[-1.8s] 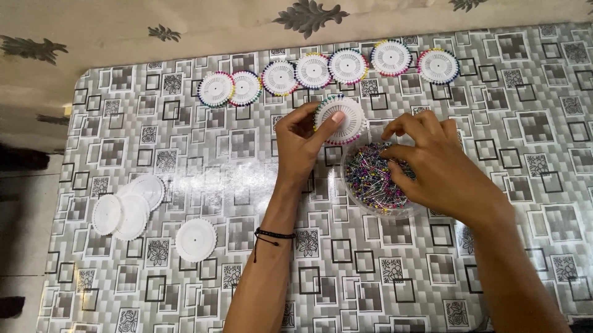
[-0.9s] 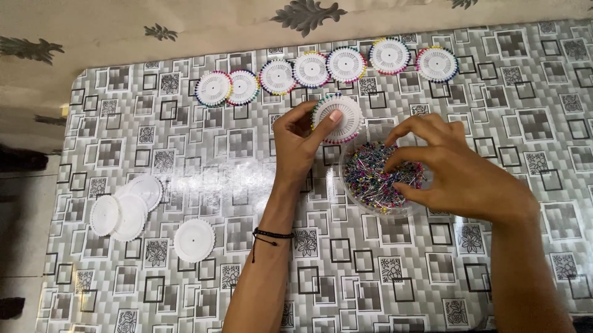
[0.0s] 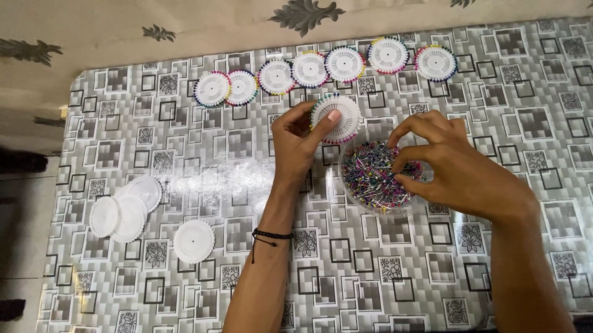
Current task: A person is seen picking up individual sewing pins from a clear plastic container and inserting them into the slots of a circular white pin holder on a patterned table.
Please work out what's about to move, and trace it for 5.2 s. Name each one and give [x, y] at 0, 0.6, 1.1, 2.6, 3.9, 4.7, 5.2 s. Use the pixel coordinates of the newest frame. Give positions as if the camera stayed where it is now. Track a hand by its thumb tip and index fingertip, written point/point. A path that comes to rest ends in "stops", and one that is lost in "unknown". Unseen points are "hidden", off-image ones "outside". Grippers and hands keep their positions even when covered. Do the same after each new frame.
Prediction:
white round pin holder: [335, 119] [361, 145] [357, 144] [333, 129] stops
sewing pin: [393, 176] [382, 124] [378, 128] hidden hidden hidden hidden
left hand: [335, 116]/[327, 103] [367, 142]/[366, 131] [364, 141]/[361, 141] [338, 125]/[337, 115] [339, 127]/[335, 110] [337, 127]/[333, 112] [337, 126]/[330, 107]
right hand: [394, 187]/[395, 183] [402, 122]/[406, 116] [390, 122]/[395, 119] [405, 173]/[395, 154] [393, 176]/[389, 163] [371, 182]/[369, 156] [377, 177]/[376, 171]

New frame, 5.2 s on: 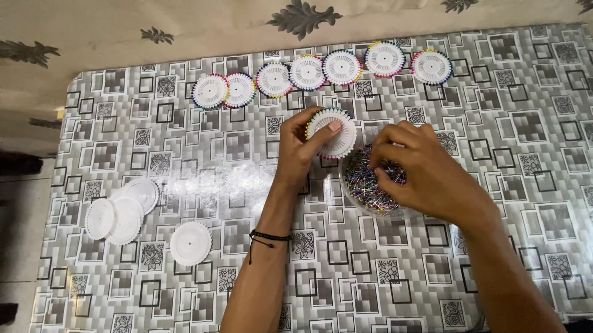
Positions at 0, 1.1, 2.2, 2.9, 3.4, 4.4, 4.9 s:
white round pin holder: [331, 133] [362, 150] [358, 144] [364, 134] [353, 126] [335, 125] [342, 130]
sewing pin: hidden [386, 126] [373, 127] hidden hidden hidden hidden
left hand: [335, 127]/[328, 109] [365, 146]/[362, 119] [359, 140]/[355, 106] [353, 132]/[341, 108] [341, 122]/[327, 95] [332, 112]/[324, 98] [342, 121]/[337, 100]
right hand: [374, 178]/[373, 172] [387, 130]/[397, 116] [374, 143]/[378, 123] [383, 135]/[391, 119] [389, 136]/[389, 114] [370, 184]/[365, 165] [383, 151]/[387, 141]

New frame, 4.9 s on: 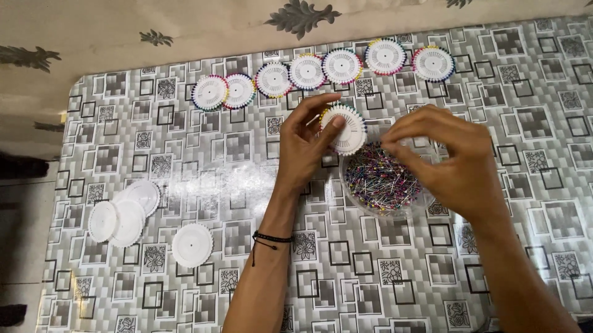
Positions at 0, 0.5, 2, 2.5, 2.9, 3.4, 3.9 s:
right hand: [384, 151]/[387, 141] [371, 191]/[361, 171] [389, 146]/[390, 114] [364, 188]/[357, 174] [372, 176]/[364, 159] [378, 185]/[369, 169] [366, 187]/[361, 180]

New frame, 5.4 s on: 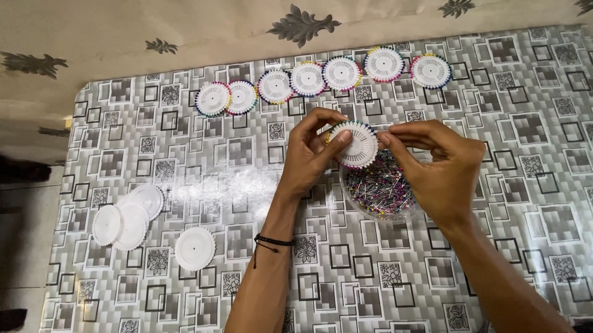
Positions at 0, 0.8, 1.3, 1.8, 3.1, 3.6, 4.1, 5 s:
white round pin holder: [354, 145] [352, 141] [351, 138] [350, 138] [368, 133] [351, 136] [380, 152] [394, 175]
clear plastic container of pins: [382, 184] [382, 184] [382, 184] [382, 184] [382, 184] [382, 184] [398, 198] [412, 221]
left hand: [348, 136]/[343, 121] [348, 130]/[343, 115] [345, 126]/[342, 112] [344, 127]/[339, 113] [373, 147]/[365, 107] [353, 147]/[321, 105] [384, 164]/[363, 116] [403, 183]/[398, 149]
right hand: [380, 139]/[391, 126] [384, 140]/[383, 128] [388, 136]/[379, 123] [388, 140]/[380, 126] [390, 131]/[390, 116] [417, 127]/[413, 119] [429, 176]/[414, 155] [437, 192]/[430, 163]

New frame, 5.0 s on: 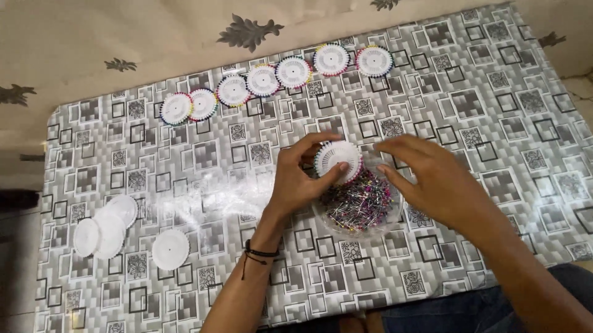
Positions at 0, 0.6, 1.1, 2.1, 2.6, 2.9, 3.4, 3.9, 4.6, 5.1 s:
white round pin holder: [338, 162] [332, 154] [304, 136] [318, 139] [332, 154] [339, 163] [340, 165] [340, 166] [341, 169] [341, 171]
clear plastic container of pins: [358, 201] [357, 183] [352, 184] stops
sewing pin: hidden hidden hidden hidden [354, 171] [365, 154] [363, 154] [360, 158] stops
left hand: [347, 168]/[339, 137] [335, 151]/[329, 129] [304, 131]/[293, 113] [320, 139]/[308, 122] [336, 153]/[321, 134] [346, 165]/[343, 134] [344, 165]/[339, 136] [345, 161]/[349, 140] [344, 165]/[350, 148] [347, 165]/[351, 146]
right hand: [381, 173]/[374, 148] [368, 205]/[376, 160] [353, 183]/[351, 160] [359, 181]/[360, 177] [363, 179]/[359, 170] [372, 156]/[369, 152] [373, 156]/[368, 156] [373, 158]/[363, 159] [377, 165]/[368, 162] [378, 172]/[363, 161]

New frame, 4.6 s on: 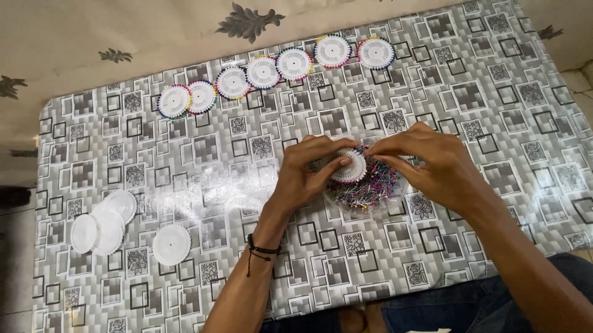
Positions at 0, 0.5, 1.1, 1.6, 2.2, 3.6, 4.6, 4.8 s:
white round pin holder: [346, 165] [346, 166] [346, 167] [347, 160] [346, 157] [337, 146] stops
left hand: [349, 161]/[354, 143] [352, 160]/[356, 141] [351, 161]/[357, 141] [347, 153]/[351, 133] [344, 149]/[348, 132] [333, 138]/[330, 123] stops
right hand: [382, 160]/[374, 157] [383, 167]/[368, 156] [380, 173]/[365, 158] [371, 154]/[375, 124] [370, 154]/[361, 142] [381, 190]/[377, 147] [381, 173]/[381, 163] [381, 177]/[381, 165]

